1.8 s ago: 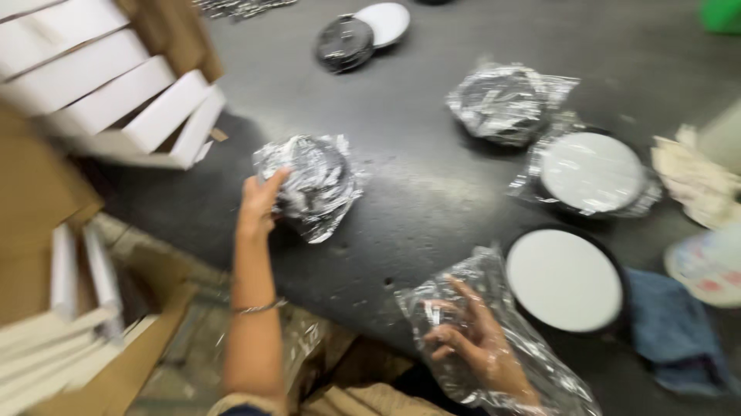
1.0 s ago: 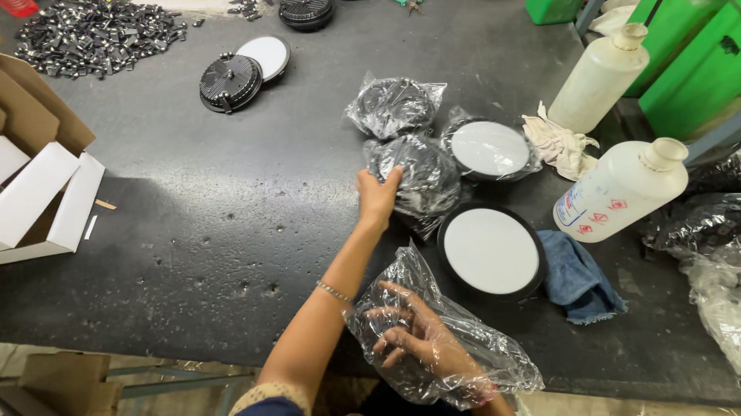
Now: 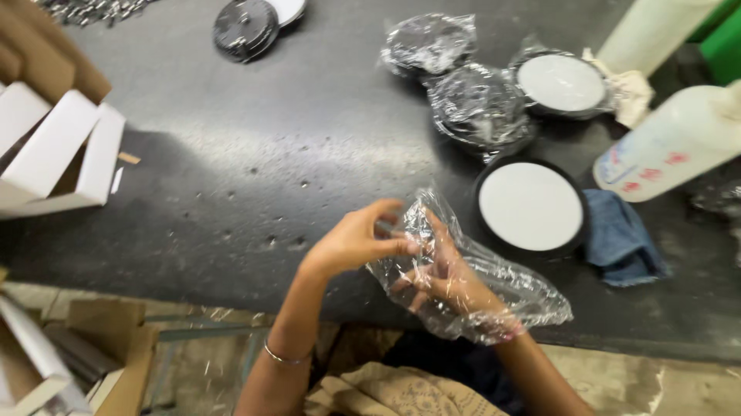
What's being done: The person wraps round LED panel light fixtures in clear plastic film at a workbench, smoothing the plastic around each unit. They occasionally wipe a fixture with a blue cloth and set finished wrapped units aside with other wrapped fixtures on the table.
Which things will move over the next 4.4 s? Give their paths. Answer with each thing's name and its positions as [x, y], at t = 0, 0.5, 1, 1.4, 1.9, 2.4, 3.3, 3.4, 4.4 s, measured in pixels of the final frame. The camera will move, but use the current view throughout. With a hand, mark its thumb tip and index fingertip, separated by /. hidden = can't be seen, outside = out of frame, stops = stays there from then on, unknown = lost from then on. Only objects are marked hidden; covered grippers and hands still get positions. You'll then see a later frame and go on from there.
clear plastic bag: [457, 277] [370, 218] [370, 221] [352, 220] [348, 216] [355, 218] [401, 174] [435, 153] [386, 173]
round black light fixture with white face: [530, 206] [530, 206] [530, 206] [530, 206] [543, 214] [453, 268] [449, 267] [452, 256] [444, 226]
left hand: [405, 239]/[399, 211] [305, 196]/[302, 200] [368, 206]/[350, 171] [403, 222]/[375, 175] [397, 217]/[394, 193] [427, 242]/[425, 214] [434, 254]/[439, 235] [390, 245]/[399, 229] [388, 250]/[381, 227]
right hand: [413, 275]/[427, 204] [409, 259]/[418, 186] [414, 260]/[432, 188] [499, 259]/[522, 214] [612, 216]/[596, 208] [506, 257]/[488, 250] [500, 260]/[487, 248] [512, 258]/[501, 247] [507, 233]/[496, 221]

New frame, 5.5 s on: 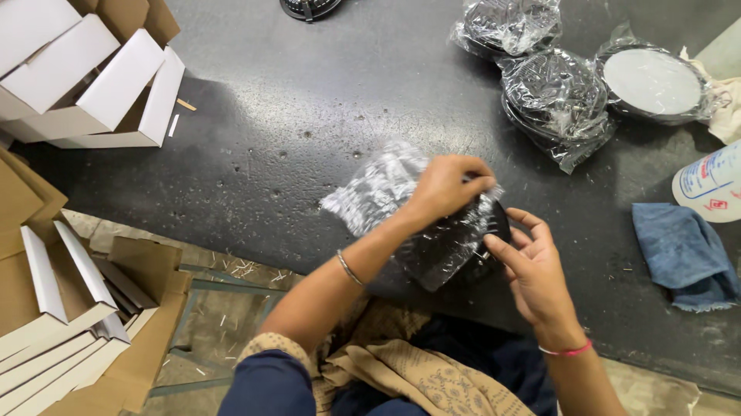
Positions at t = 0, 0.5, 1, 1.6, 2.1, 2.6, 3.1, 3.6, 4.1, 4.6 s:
clear plastic bag: [405, 208] [431, 208] [439, 209] [442, 205] [449, 212] [456, 205] [512, 281] [485, 303] [472, 294] [476, 291]
round black light fixture with white face: [457, 237] [429, 216] [437, 202] [437, 195] [446, 202] [445, 190] [490, 324] [476, 328] [471, 328] [472, 323]
left hand: [492, 184]/[490, 176] [519, 207]/[518, 200] [450, 274]/[407, 219] [421, 293]/[426, 272] [396, 268]/[398, 242] [429, 238]/[469, 207] [466, 251]/[473, 237] [460, 245]/[470, 266] [449, 242]/[457, 234] [475, 252]/[485, 227]
right hand: [492, 240]/[506, 211] [477, 261]/[481, 233] [462, 246]/[477, 218] [439, 239]/[447, 217] [446, 249]/[450, 226] [517, 289]/[509, 274] [570, 292]/[553, 280] [512, 322]/[492, 300] [502, 325]/[479, 294] [516, 287]/[491, 282]

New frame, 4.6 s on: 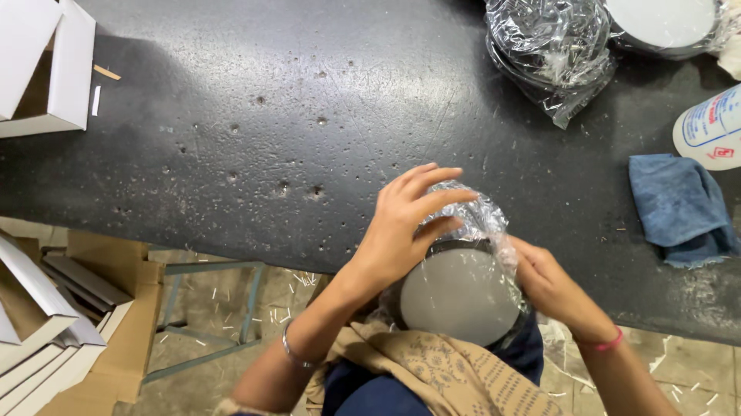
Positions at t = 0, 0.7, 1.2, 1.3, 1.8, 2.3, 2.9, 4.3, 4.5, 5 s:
clear plastic bag: [463, 260] [471, 276] [462, 275] [460, 280] [481, 300] [466, 302] [467, 308] outside outside outside
round black light fixture with white face: [460, 294] [466, 297] [462, 304] [460, 308] [470, 321] [458, 323] [459, 324] outside outside outside
left hand: [460, 223]/[471, 196] [486, 209]/[482, 203] [448, 254]/[437, 206] [457, 251]/[459, 220] [482, 257]/[478, 221] [472, 265]/[465, 213] [446, 276]/[473, 268] [393, 215]/[380, 189] [392, 218]/[380, 191] [378, 220]/[371, 198]
right hand: [504, 250]/[478, 245] [499, 254]/[475, 244] [486, 254]/[463, 250] [484, 253]/[461, 253] [473, 261]/[459, 255] [472, 268]/[457, 246] [482, 268]/[473, 264] [661, 21]/outside [629, 62]/[623, 10] [587, 351]/[569, 335]

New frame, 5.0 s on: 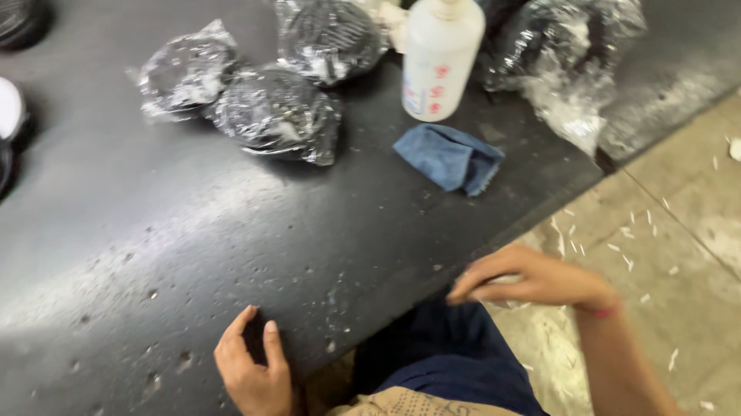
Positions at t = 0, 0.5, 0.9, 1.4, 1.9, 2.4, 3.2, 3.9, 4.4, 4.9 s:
clear plastic bag: [571, 110] [566, 106] [573, 126] [430, 251] [325, 258] [264, 272] [188, 291] [287, 271] [275, 281] [239, 313]
left hand: [270, 324]/[250, 312] [285, 314]/[272, 300] [288, 314]/[278, 299] [410, 298]/[391, 256] [311, 269]/[320, 266] [262, 340]/[228, 340] [256, 322]/[242, 319] [367, 336]/[370, 328] [199, 322]/[199, 335] [135, 383]/[122, 398]
right hand: [477, 296]/[459, 294] [576, 149]/[583, 146] [607, 184]/[605, 182] [465, 263]/[470, 269] [374, 222]/[350, 204] [278, 190]/[279, 167] [299, 305]/[283, 284] [239, 315]/[197, 251] [242, 309]/[195, 241] [290, 326]/[247, 267]

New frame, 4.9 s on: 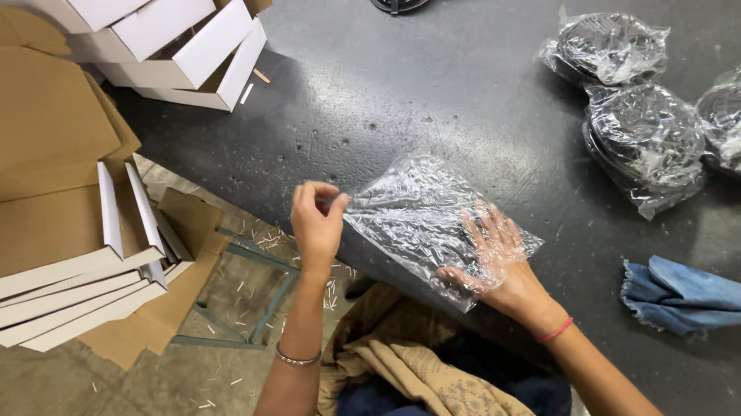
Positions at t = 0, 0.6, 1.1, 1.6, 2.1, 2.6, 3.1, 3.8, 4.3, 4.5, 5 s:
clear plastic bag: [438, 229] [454, 243] [443, 243] [444, 211] [444, 211] [444, 211] [444, 211] [444, 211] [444, 211] [444, 211] [415, 282]
round black light fixture with white face: [399, 5] [399, 5] [399, 5] [399, 5] outside outside [474, 66] [598, 259] [499, 83] [492, 98] [504, 103]
round black light fixture with white face: outside outside outside outside outside outside [469, 83] [546, 212] stops
left hand: [347, 191]/[335, 190] [454, 209]/[448, 169] [432, 154]/[428, 131] [424, 21]/outside [435, 7]/outside [441, 3]/outside [475, 88]/[487, 60] [595, 290]/[627, 263] [481, 82]/[473, 75] [473, 99]/[467, 93] [432, 206]/[425, 195]
right hand: [444, 273]/[467, 208] [515, 305]/[535, 272] [430, 261]/[436, 207] [423, 246]/[433, 197] [431, 238]/[424, 213] [426, 238]/[426, 204] [423, 236]/[432, 191] [418, 284]/[428, 232] [421, 276]/[431, 233] [422, 275]/[433, 231] [454, 240]/[460, 216]

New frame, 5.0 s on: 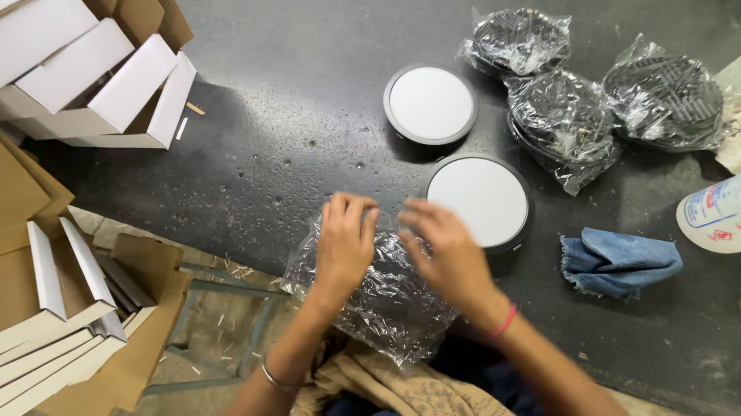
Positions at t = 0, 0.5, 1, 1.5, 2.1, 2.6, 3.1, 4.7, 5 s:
clear plastic bag: [373, 289] [340, 233] [369, 214] stops
round black light fixture with white face: [477, 202] [514, 211] stops
blue cloth: [618, 262] [618, 262] [618, 262] [656, 244] [457, 189] outside outside hidden hidden
white plastic bottle with red hazard symbols: [711, 215] [711, 215] [711, 215] [711, 215] [711, 215] [711, 215] outside hidden outside
left hand: [378, 212]/[371, 202] [371, 207]/[360, 169] [430, 177]/[435, 171] [451, 178]/[455, 166] [437, 182]/[448, 181] [430, 174]/[436, 171] [429, 168]/[435, 172] [456, 180]/[461, 173] [464, 201]/[465, 181]
right hand: [401, 242]/[405, 218] [449, 218]/[460, 181] [624, 262]/[690, 256] [658, 245]/[727, 213] [485, 187]/[473, 164] outside outside unknown

